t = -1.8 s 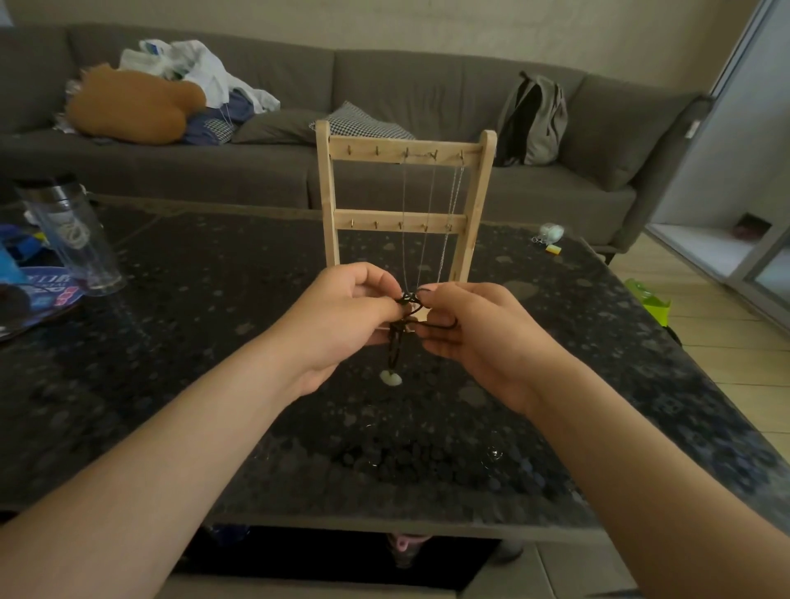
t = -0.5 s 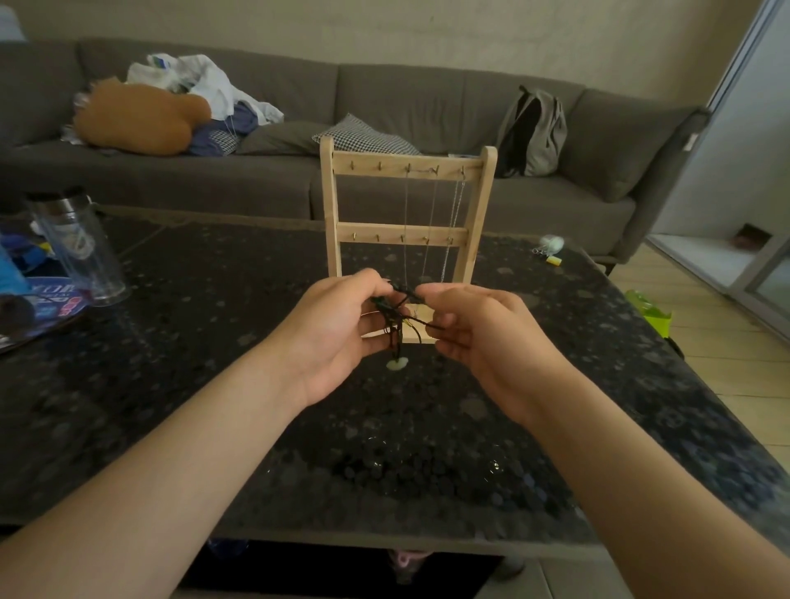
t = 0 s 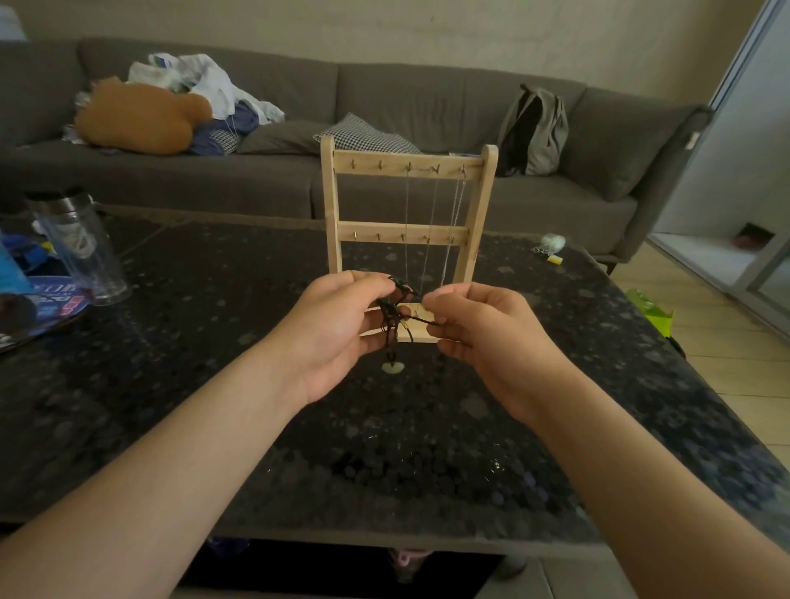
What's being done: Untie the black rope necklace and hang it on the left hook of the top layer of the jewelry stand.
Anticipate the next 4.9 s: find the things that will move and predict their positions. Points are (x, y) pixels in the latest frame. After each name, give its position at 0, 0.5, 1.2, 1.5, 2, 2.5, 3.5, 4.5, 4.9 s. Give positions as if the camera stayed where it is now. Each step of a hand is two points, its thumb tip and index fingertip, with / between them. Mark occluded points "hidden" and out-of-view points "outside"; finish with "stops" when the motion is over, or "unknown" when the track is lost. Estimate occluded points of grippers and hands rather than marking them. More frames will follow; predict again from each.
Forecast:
black rope necklace with jade pendant: (394, 317) (405, 325) (398, 353) (398, 359) (404, 344) (395, 349) (425, 343) (379, 333) (393, 335)
left hand: (388, 285)/(396, 289) (401, 298)/(409, 299) (413, 321)/(416, 318) (411, 325)/(404, 318) (401, 347)/(411, 325) (403, 315)/(409, 316) (385, 301)/(395, 306) (341, 255)/(352, 258) (369, 270)/(379, 287)
right hand: (427, 299)/(426, 305) (421, 305)/(420, 306) (417, 313)/(411, 316) (415, 324)/(407, 313) (435, 313)/(413, 307) (421, 329)/(402, 328) (423, 298)/(415, 303) (409, 365)/(405, 351) (410, 332)/(407, 350)

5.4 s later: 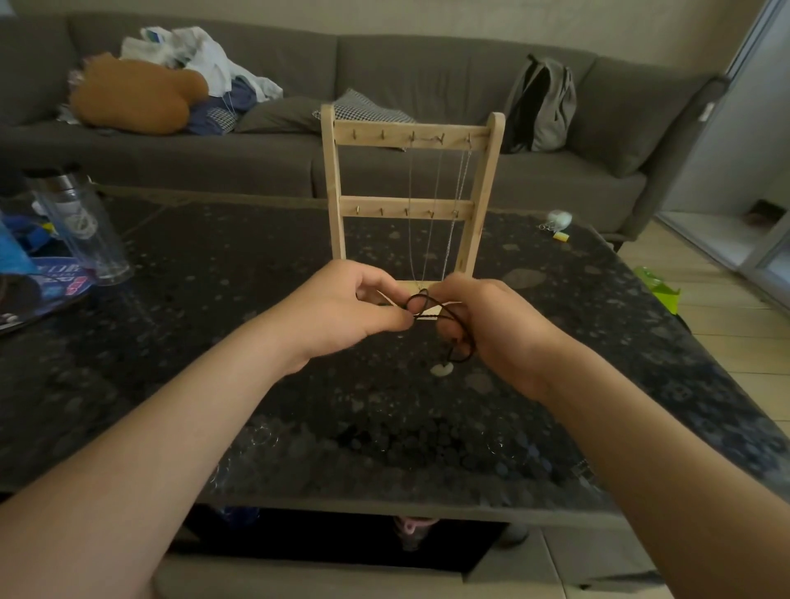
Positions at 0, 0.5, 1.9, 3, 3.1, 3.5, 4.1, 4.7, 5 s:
black rope necklace with jade pendant: (432, 316) (415, 316) (401, 309) (395, 308) (392, 311) (387, 328) (400, 315) (389, 317) (394, 304)
left hand: (416, 317)/(420, 306) (409, 324)/(413, 309) (387, 271)/(413, 265) (394, 272)/(403, 276) (390, 271)/(403, 286) (350, 239)/(373, 258) (369, 317)/(349, 290) (383, 304)/(395, 313) (399, 289)/(421, 299)
right hand: (432, 286)/(411, 314) (426, 305)/(423, 329) (437, 356)/(395, 339) (410, 322)/(397, 303) (410, 305)/(398, 305) (412, 307)/(412, 319) (428, 307)/(411, 320) (437, 296)/(410, 295) (451, 299)/(418, 289)

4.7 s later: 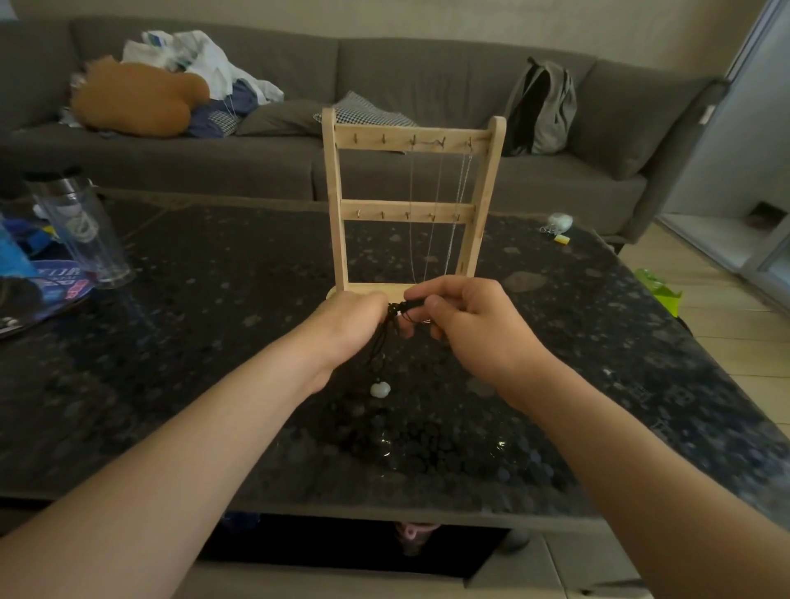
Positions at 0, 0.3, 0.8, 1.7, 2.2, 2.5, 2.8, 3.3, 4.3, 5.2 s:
black rope necklace with jade pendant: (390, 321) (396, 308) (404, 313) (386, 343) (393, 324) (387, 323) (389, 324) (387, 328) (390, 333) (395, 332)
left hand: (384, 308)/(396, 316) (401, 292)/(422, 303) (405, 307)/(407, 298) (398, 323)/(407, 320) (391, 312)/(399, 311) (381, 300)/(396, 302) (382, 301)/(394, 300) (398, 314)/(402, 317) (413, 304)/(411, 326) (414, 303)/(417, 323)
right hand: (438, 300)/(411, 299) (452, 303)/(419, 293) (423, 320)/(418, 303) (421, 322)/(418, 317) (422, 312)/(420, 316) (422, 328)/(423, 322) (421, 330)/(427, 326) (434, 321)/(424, 312) (421, 314)/(420, 318) (421, 321)/(428, 291)

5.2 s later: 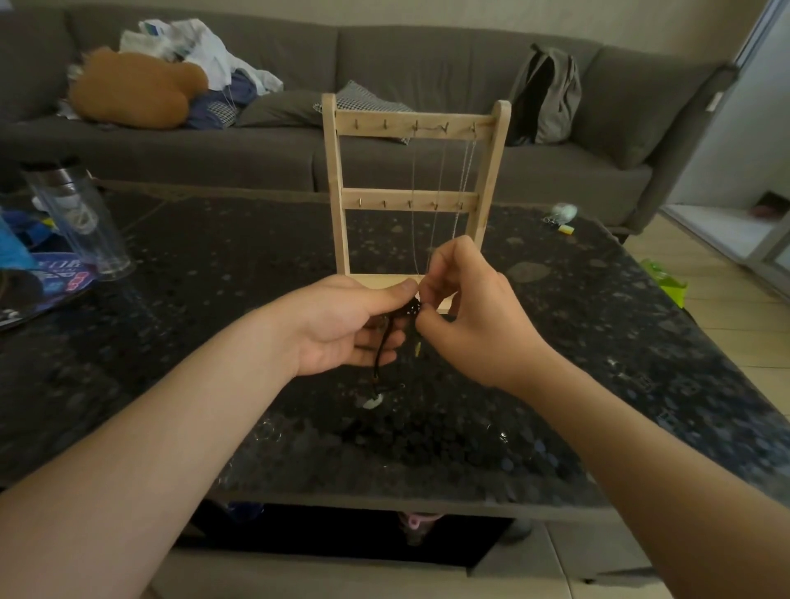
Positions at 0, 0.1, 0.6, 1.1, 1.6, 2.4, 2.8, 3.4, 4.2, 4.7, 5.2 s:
black rope necklace with jade pendant: (397, 321) (397, 320) (401, 334) (395, 311) (404, 313) (404, 307) (395, 309) (409, 304) (405, 313) (412, 320) (402, 311)
left hand: (417, 292)/(420, 313) (415, 293)/(422, 312) (419, 307)/(434, 313) (384, 300)/(396, 297) (395, 300)/(407, 286) (398, 302)/(406, 309) (394, 278)/(407, 290) (403, 299)/(411, 289) (402, 296)/(406, 280) (405, 299)/(413, 285) (391, 287)/(406, 287)
right hand: (424, 311)/(431, 279) (425, 309)/(423, 282) (429, 302)/(428, 294) (431, 298)/(422, 296) (438, 284)/(432, 286) (433, 284)/(423, 284) (421, 302)/(417, 281) (433, 301)/(421, 275) (427, 286)/(418, 280) (430, 277)/(421, 277) (435, 272)/(427, 274)

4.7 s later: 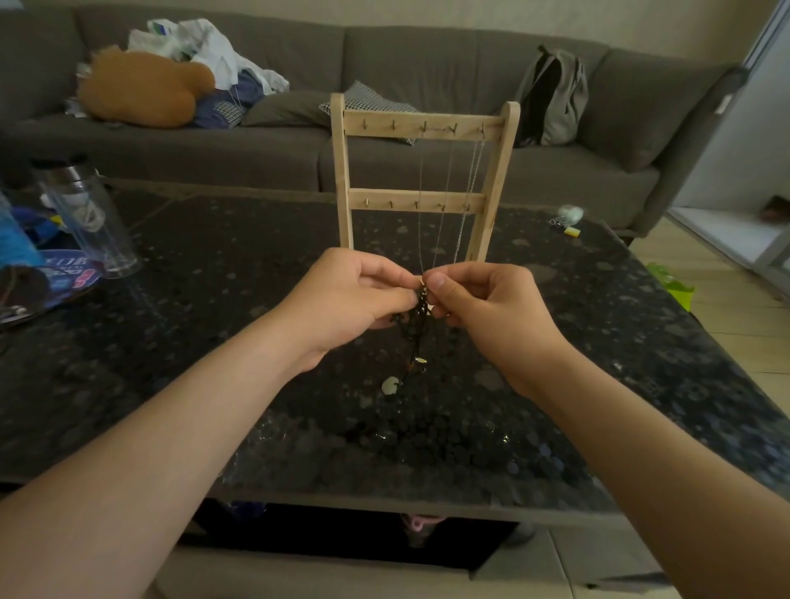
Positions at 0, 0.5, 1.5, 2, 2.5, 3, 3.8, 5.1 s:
left hand: (411, 300)/(420, 286) (397, 288)/(413, 288) (414, 296)/(416, 290) (405, 316)/(413, 328) (403, 293)/(417, 292) (413, 293)/(422, 290) (415, 299)/(416, 290) (418, 292)/(428, 293)
right hand: (437, 278)/(427, 278) (442, 273)/(434, 275) (422, 294)/(428, 269) (436, 328)/(418, 294) (435, 297)/(425, 324) (434, 297)/(425, 313) (437, 297)/(442, 280) (427, 307)/(424, 280)

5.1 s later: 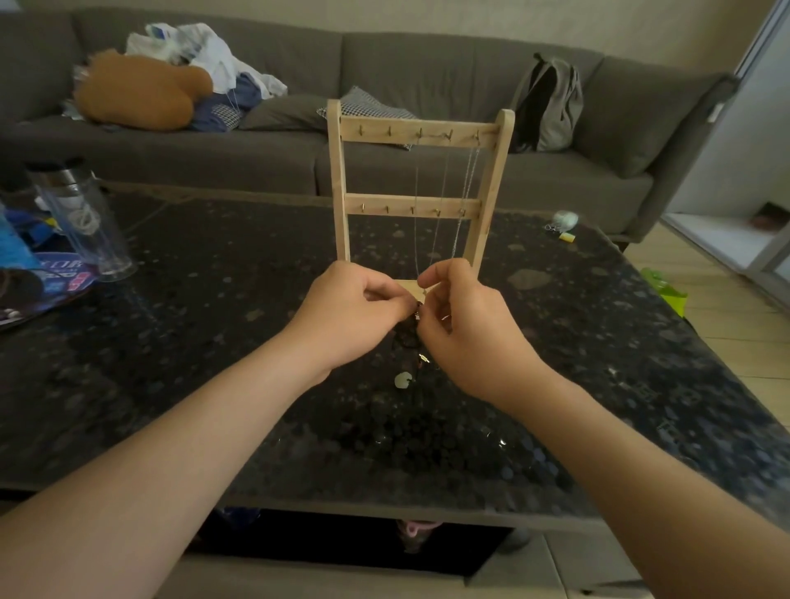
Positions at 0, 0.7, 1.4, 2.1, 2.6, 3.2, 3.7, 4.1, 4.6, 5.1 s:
black rope necklace with jade pendant: (411, 336) (412, 336) (410, 315) (405, 322) (404, 324) (404, 323) (406, 328) (403, 325) stops
left hand: (414, 297)/(423, 298) (430, 278)/(436, 300) (398, 290)/(419, 282) (405, 292)/(417, 283) (401, 292)/(422, 285) (414, 297)/(417, 312) (407, 296)/(413, 319) (409, 293)/(424, 307) (409, 289)/(418, 294) (404, 286)/(414, 295)
right hand: (422, 312)/(420, 285) (429, 298)/(421, 306) (447, 289)/(434, 298) (420, 290)/(423, 312) (430, 297)/(427, 306) (449, 290)/(436, 319) (433, 283)/(420, 299) (427, 288)/(424, 288) (427, 307)/(438, 289) (430, 295)/(419, 310)

